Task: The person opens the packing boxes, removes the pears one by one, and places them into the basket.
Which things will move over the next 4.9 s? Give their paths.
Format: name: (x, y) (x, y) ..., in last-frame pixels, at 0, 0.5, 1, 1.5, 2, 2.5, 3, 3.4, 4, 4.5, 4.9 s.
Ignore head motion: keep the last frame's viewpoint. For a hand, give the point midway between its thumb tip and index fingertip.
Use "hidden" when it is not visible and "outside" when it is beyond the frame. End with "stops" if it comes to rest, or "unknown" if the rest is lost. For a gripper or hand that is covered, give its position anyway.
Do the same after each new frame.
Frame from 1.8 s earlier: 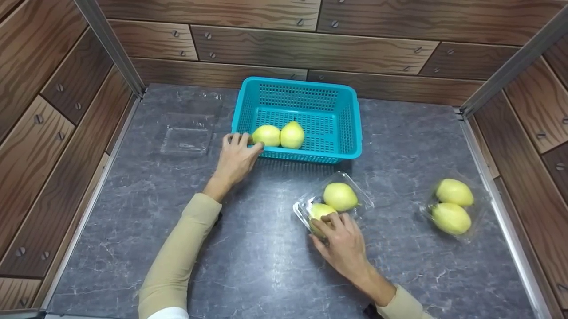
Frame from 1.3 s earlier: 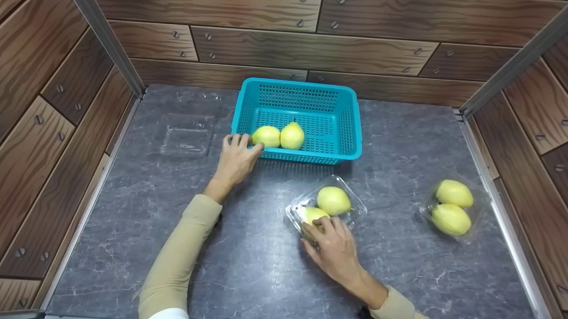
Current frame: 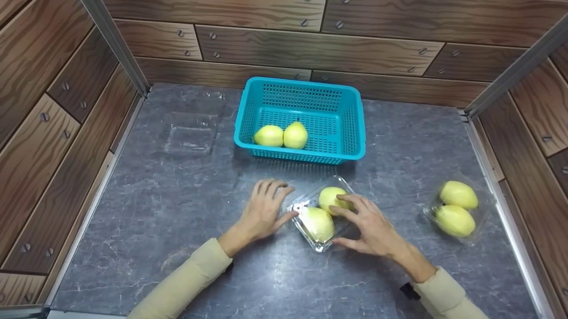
clear plastic clamshell box: (325, 212) (326, 213) (327, 213) (326, 212) (324, 211) (322, 210) (318, 210) (315, 208) (313, 208) (310, 207) (306, 207)
yellow-green pear: (333, 199) (333, 200) (334, 200) (333, 201) (331, 201) (330, 201) (329, 202) (326, 202) (324, 204) (321, 206) (318, 208)
yellow-green pear: (318, 224) (319, 225) (321, 226) (318, 224) (313, 220) (310, 217) (306, 214) (302, 211) (299, 209) (295, 206) (291, 204)
left hand: (304, 203) (328, 229) (338, 239) (337, 239) (326, 234) (323, 233) (317, 231) (312, 227) (306, 223) (302, 220) (298, 218)
right hand: (338, 227) (346, 227) (348, 223) (347, 223) (347, 222) (348, 223) (346, 225) (342, 226) (337, 229) (332, 233) (326, 235)

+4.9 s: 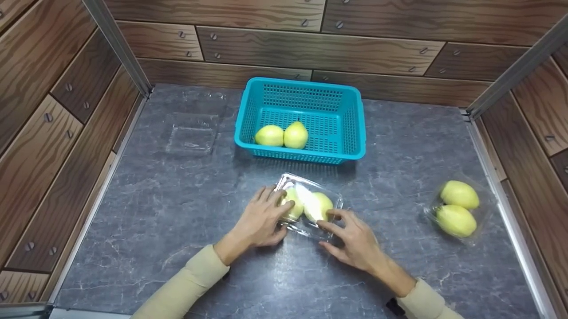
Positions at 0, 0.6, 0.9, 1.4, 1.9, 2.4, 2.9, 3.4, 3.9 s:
clear plastic clamshell box: (306, 206) (302, 206) (301, 206) (300, 203) (299, 198) stops
yellow-green pear: (291, 204) (287, 201) (286, 201) (285, 197) (284, 192) stops
left hand: (298, 217) (292, 214) (290, 214) (289, 210) (290, 204) (290, 200) (282, 198) (275, 201) (271, 205)
right hand: (326, 235) (318, 237) (316, 238) (314, 235) (314, 229) (313, 226) (322, 225) (330, 220) (334, 217)

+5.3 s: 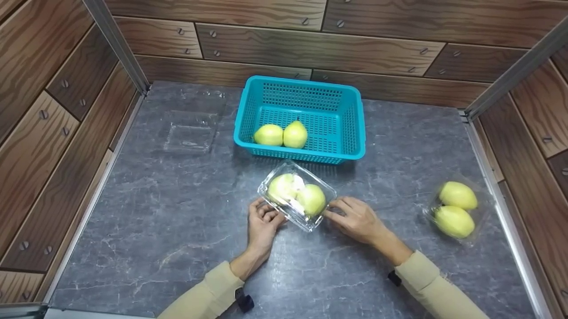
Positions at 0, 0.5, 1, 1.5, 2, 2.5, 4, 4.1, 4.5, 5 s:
right hand: (332, 217) (332, 216) (332, 217) (332, 216) (325, 222) (323, 224) (322, 223) (323, 223) (322, 224) (330, 214)

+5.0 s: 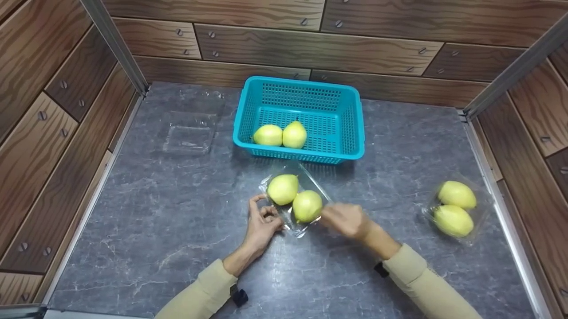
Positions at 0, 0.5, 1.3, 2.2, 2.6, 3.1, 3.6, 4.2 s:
clear plastic clamshell box: (296, 197) (296, 198) (296, 199) (297, 199) (297, 198) (296, 199) (297, 202) (299, 210)
yellow-green pear: (307, 206) (305, 209) (306, 211) (306, 211) (306, 211) (306, 212) (307, 218) (310, 225)
yellow-green pear: (283, 189) (280, 193) (281, 195) (281, 195) (281, 195) (281, 196) (278, 205) (278, 220)
left hand: (283, 211) (283, 214) (271, 205) (274, 186) (281, 182) (281, 186) (278, 196) (275, 212)
right hand: (330, 214) (336, 209) (343, 211) (345, 210) (345, 210) (345, 210) (348, 206) (350, 201)

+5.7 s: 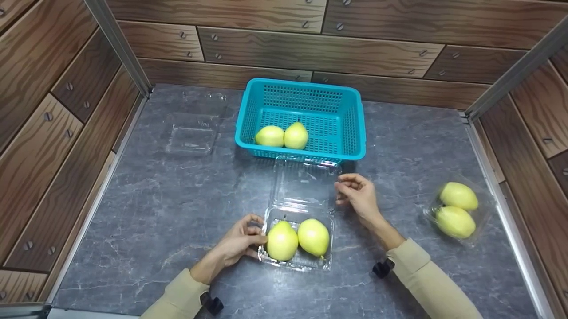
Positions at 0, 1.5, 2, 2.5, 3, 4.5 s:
yellow-green pear: (313, 237) (308, 226) stops
right hand: (343, 186) (331, 183) (335, 184) (334, 191) (323, 207) (308, 232)

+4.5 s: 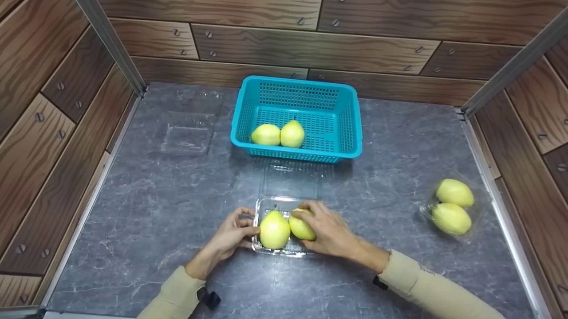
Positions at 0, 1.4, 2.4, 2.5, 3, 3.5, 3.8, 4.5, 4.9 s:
yellow-green pear: (304, 224) (311, 174) (308, 134) (307, 135) (302, 134) (294, 136) (293, 138) stops
right hand: (305, 231) (313, 182) (310, 141) (309, 141) (305, 139) (297, 141) (296, 143) (302, 140) (302, 151)

